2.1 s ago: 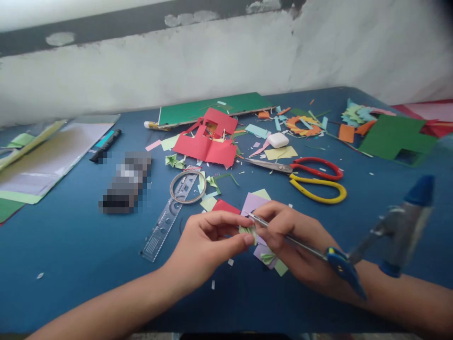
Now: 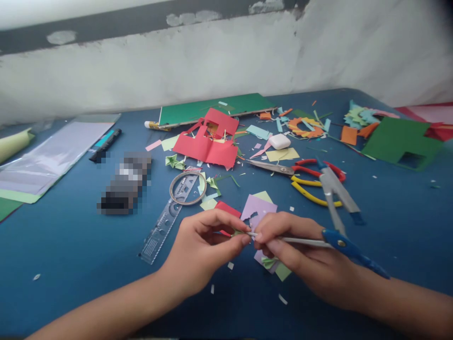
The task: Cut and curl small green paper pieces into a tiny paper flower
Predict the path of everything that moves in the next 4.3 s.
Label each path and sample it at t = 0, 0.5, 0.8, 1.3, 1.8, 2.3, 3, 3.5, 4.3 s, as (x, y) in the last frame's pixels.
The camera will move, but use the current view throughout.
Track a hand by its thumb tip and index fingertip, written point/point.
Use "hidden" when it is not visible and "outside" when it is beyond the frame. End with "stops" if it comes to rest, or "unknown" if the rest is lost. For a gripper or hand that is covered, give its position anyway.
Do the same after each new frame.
blue and silver drawing compass: (340, 243) (341, 229) (349, 236) (353, 234) (344, 235) (343, 244) (346, 261) (344, 263) (337, 222)
small light green paper piece: (241, 234) (243, 237) (244, 236) (244, 228) (250, 233) stops
left hand: (252, 240)/(245, 236) (251, 245)/(251, 237) (253, 244)/(250, 233) (250, 235)/(253, 221) (247, 234)/(257, 226) (240, 238)/(247, 244) (247, 244)/(257, 243) (245, 242)/(252, 244) (230, 223)/(236, 230)
right hand: (266, 242)/(258, 249) (273, 238)/(262, 246) (274, 239)/(269, 250) (285, 223)/(261, 227) (258, 240)/(265, 240) (258, 239)/(262, 244) (261, 242)/(264, 252) (259, 241)/(264, 251) (258, 235)/(264, 235)

